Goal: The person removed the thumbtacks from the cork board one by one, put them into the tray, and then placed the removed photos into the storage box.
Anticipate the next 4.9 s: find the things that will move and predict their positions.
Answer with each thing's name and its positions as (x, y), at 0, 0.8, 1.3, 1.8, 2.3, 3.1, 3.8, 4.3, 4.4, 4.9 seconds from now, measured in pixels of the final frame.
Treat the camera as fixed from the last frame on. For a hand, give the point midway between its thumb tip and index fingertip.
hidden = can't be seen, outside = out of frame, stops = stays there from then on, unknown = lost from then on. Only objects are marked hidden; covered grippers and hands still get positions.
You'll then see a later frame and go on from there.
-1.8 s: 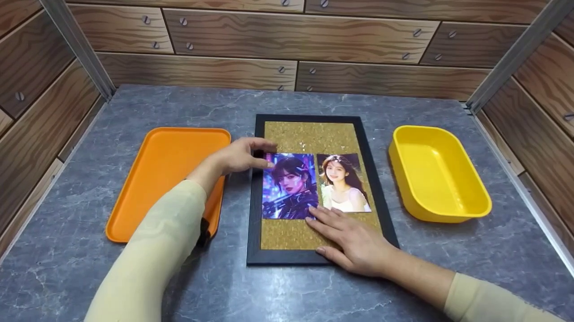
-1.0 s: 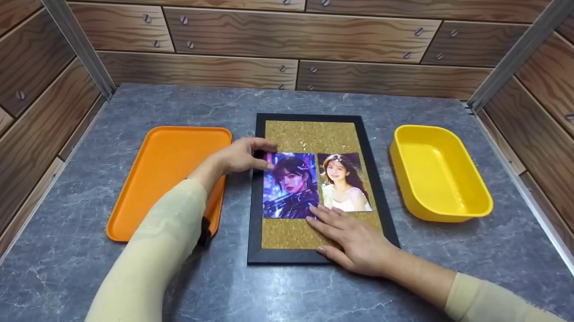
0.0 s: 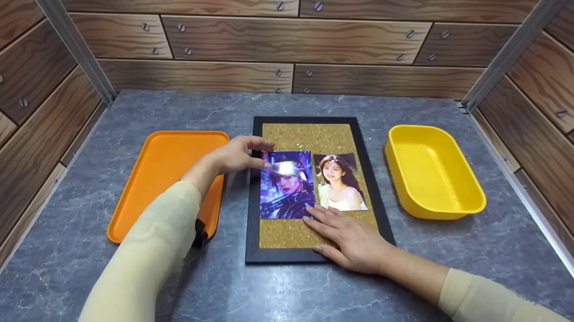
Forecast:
left hand: (281, 160) (285, 156) (286, 154) (286, 163) (285, 174) (282, 180) (281, 180) (280, 180) (280, 180) (275, 177)

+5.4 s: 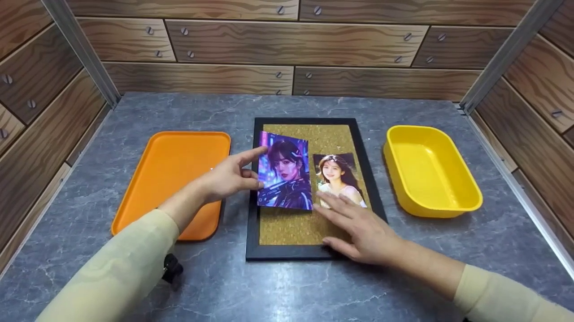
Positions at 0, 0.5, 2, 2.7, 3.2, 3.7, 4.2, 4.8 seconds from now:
purple cyberpunk portrait photo: (285, 173) (295, 166) (322, 148) (345, 142) (358, 141) (372, 140) (381, 143) (399, 149)
left hand: (276, 169) (286, 164) (312, 148) (332, 143) (344, 142) (357, 141) (366, 143) (384, 150)
right hand: (327, 226) (365, 208) (463, 188) stops

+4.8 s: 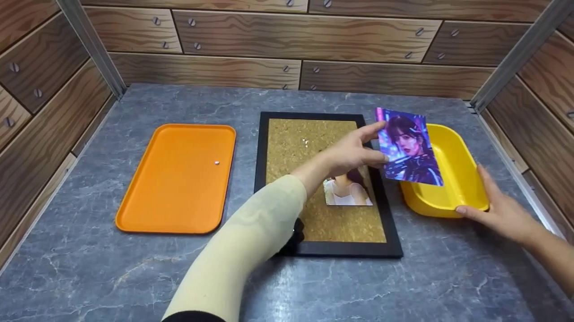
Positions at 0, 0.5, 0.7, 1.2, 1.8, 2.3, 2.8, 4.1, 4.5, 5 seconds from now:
purple cyberpunk portrait photo: (407, 147) (418, 156) (418, 159) (419, 164) (430, 169) (435, 166) (437, 165) (434, 175) (434, 176) (431, 179)
left hand: (393, 147) (403, 155) (404, 157) (406, 162) (418, 166) (426, 165) (430, 164) (432, 168) (428, 165) (422, 160)

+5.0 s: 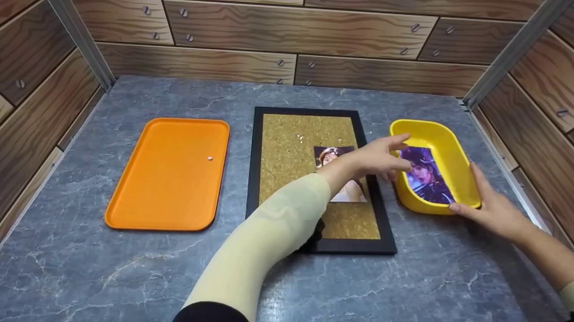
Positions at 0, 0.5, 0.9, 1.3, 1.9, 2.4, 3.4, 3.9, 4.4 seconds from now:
left hand: (416, 157) (397, 144) (379, 136) (351, 132) (331, 132) (327, 128) (335, 131) (341, 138) (343, 147)
right hand: (464, 188) (464, 188) (464, 187) (464, 186) (463, 177) (406, 197) (361, 230) (357, 225) (357, 227)

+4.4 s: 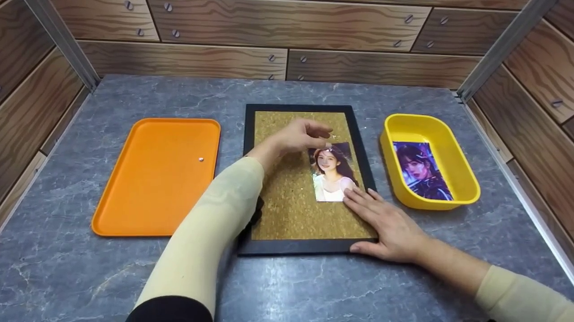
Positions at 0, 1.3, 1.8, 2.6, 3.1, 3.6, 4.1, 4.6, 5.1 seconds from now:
left hand: (337, 143) (336, 152) stops

